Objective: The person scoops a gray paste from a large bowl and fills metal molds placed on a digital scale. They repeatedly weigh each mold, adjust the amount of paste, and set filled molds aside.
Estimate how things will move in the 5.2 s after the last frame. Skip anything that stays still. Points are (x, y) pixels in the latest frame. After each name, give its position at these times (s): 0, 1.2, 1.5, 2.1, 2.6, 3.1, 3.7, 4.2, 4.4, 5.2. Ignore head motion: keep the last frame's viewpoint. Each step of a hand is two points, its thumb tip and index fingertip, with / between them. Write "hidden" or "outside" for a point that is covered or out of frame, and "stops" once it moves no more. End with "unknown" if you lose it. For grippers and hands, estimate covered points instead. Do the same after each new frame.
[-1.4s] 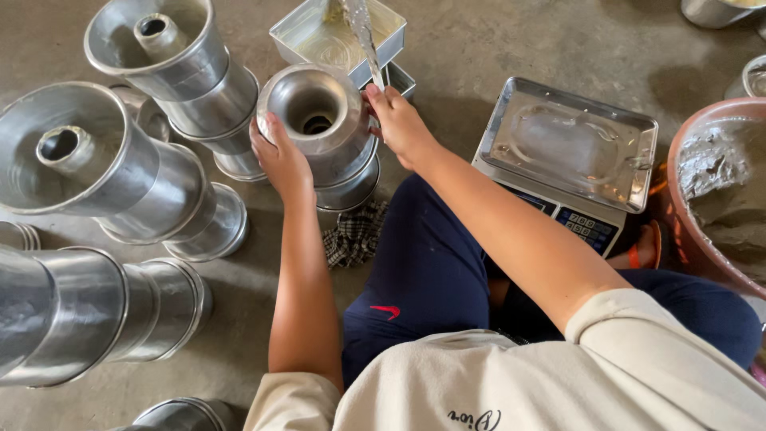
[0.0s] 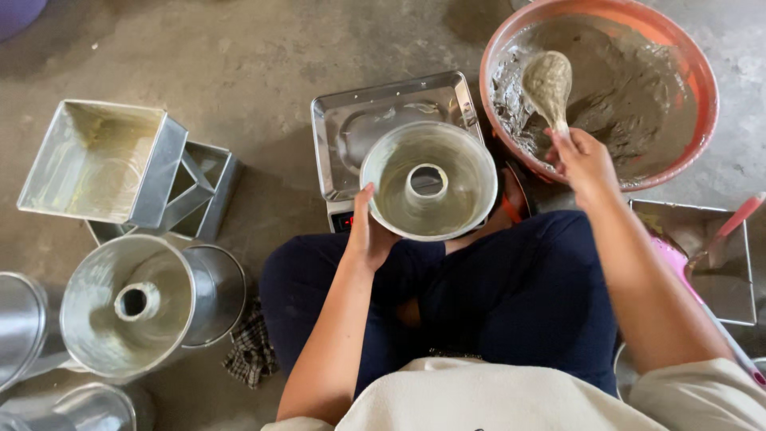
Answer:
round metal tube mold: (427, 182) (418, 142) (418, 138) (425, 135) (490, 141) (489, 146) (438, 140) (435, 138) (431, 136) (426, 135)
paste-covered white scoop spoon: (551, 96) (586, 136) (548, 149) (516, 123) (501, 84) (479, 105) (602, 129) (552, 87) (532, 137) (539, 149)
left hand: (367, 187)/(396, 181) (377, 169)/(382, 164) (381, 166)/(384, 163) (391, 162)/(391, 158) (446, 148)/(443, 152) (453, 160)/(425, 155) (385, 160)/(401, 161) (390, 165)/(395, 161) (392, 165)/(398, 165) (389, 166)/(392, 162)
right hand: (557, 137)/(547, 137) (619, 145)/(623, 148) (586, 148)/(572, 151) (538, 139)/(532, 140) (561, 74)/(555, 70) (534, 94)/(515, 92) (628, 136)/(625, 133) (585, 104)/(573, 98) (564, 134)/(545, 135) (573, 155)/(573, 153)

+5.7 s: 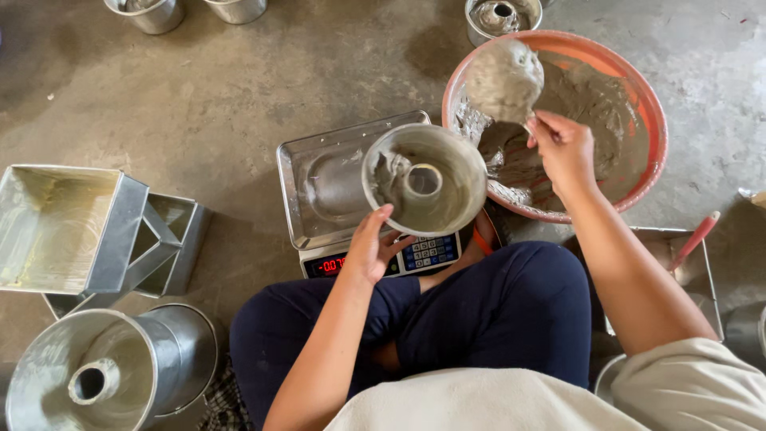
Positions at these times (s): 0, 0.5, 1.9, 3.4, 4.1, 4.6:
round metal tube mold: (424, 181) (433, 189) (406, 181) (374, 187) stops
paste-covered white scoop spoon: (507, 86) (447, 132) (499, 111) (555, 190) (540, 153) (535, 154)
left hand: (386, 209)/(391, 206) (407, 216)/(390, 203) (372, 215)/(379, 210) (263, 245)/(243, 238) (239, 252)/(175, 277) (239, 253)/(170, 268)
right hand: (531, 126)/(530, 119) (500, 132)/(499, 129) (520, 144)/(513, 143) (585, 190)/(587, 187) (562, 181)/(562, 170) (559, 184)/(559, 173)

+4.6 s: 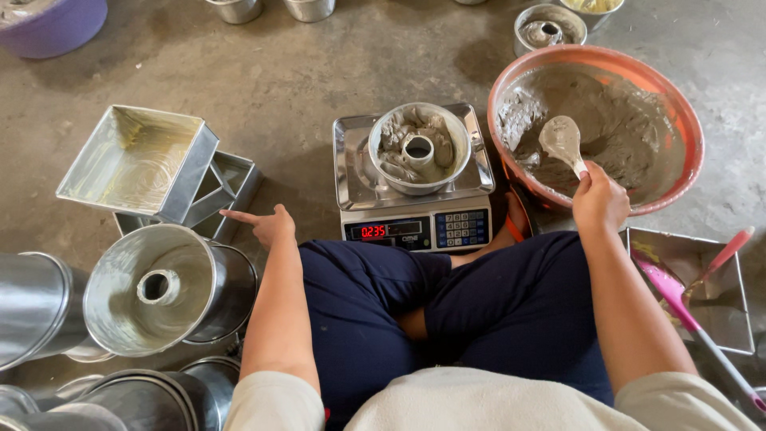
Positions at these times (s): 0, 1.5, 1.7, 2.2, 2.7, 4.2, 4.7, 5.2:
left hand: (279, 210)/(219, 214) (264, 308)/(260, 300) (280, 324)/(272, 316) (280, 317)/(279, 318) (283, 317)/(280, 319) (282, 315)/(280, 317) (282, 314)/(279, 317) (268, 289)/(264, 286)

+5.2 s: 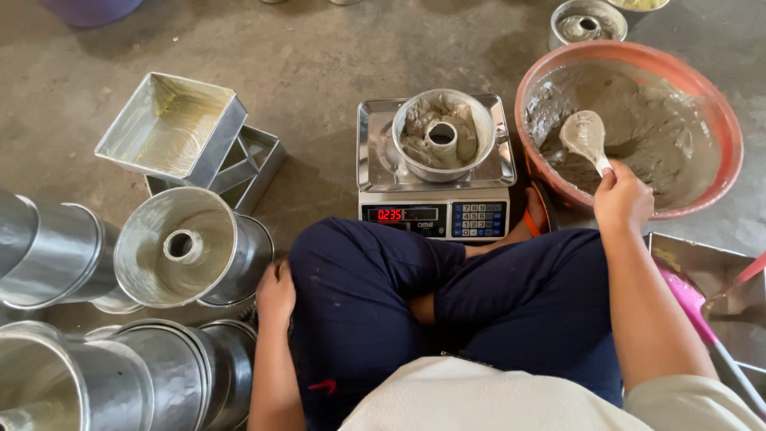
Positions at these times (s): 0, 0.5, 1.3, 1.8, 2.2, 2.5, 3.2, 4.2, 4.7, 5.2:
round metal tube mold: (443, 134) (443, 134) (443, 134) (443, 134) (436, 135) (433, 133) (435, 135) (420, 134) (414, 130) (412, 135)
paste-covered white scoop spoon: (586, 139) (589, 139) (589, 140) (572, 140) (439, 129) (417, 131) (422, 107) (393, 114) (390, 107) (411, 100)
left hand: (285, 262)/(281, 260) (336, 177)/(311, 160) (301, 185)/(247, 184) (318, 175)/(294, 170) (394, 161)/(394, 157) (400, 163)/(393, 150) (391, 150)/(390, 142) (373, 131)/(373, 126) (371, 133)/(364, 126) (376, 142)/(364, 136)
right hand: (608, 170)/(611, 163) (610, 171)/(614, 163) (609, 170)/(614, 164) (596, 164)/(601, 162) (473, 120)/(470, 117) (434, 112)/(437, 117) (426, 84)/(431, 75) (399, 102)/(403, 97) (410, 95)/(409, 89) (441, 99)/(440, 96)

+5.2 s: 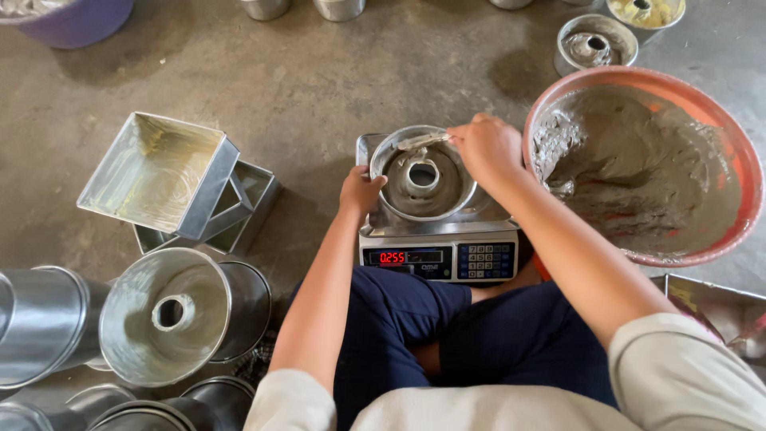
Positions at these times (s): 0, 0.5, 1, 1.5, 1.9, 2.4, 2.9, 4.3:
round metal tube mold: (423, 174) (420, 172) (315, 148) (293, 10) stops
paste-covered white scoop spoon: (423, 141) (496, 134) (543, 111) (565, 113) (552, 148) (529, 181) (520, 187) (514, 187)
left hand: (383, 179)/(370, 171) (386, 191)/(380, 184) (318, 170)/(313, 165) (384, 106)/(366, 82) (388, 228)/(381, 211) (402, 238)/(396, 220) (402, 237)/(391, 216) (400, 237)/(381, 211)
right hand: (455, 141)/(454, 136) (534, 163)/(535, 148) (566, 152)/(570, 138) (584, 156)/(588, 144) (556, 190)/(562, 189) (533, 224)/(548, 217) (526, 226)/(540, 218) (523, 227)/(538, 220)

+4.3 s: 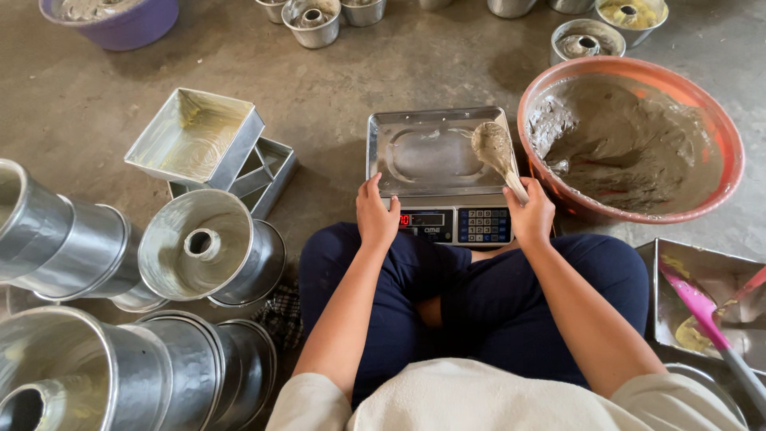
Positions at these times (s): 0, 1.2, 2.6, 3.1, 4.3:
round metal tube mold: (197, 244) (197, 244) (456, 183) (442, 160) (446, 155)
paste-covered white scoop spoon: (497, 152) (444, 142) (546, 135) (580, 130) (605, 164)
left hand: (394, 197)/(378, 172) (244, 271)/(252, 272) (419, 225)/(410, 218) (406, 187)/(413, 188) (410, 175)/(413, 173)
right hand: (506, 188)/(519, 183) (453, 185)/(462, 184) (538, 180)/(532, 176) (604, 163)/(600, 157) (638, 171)/(638, 177)

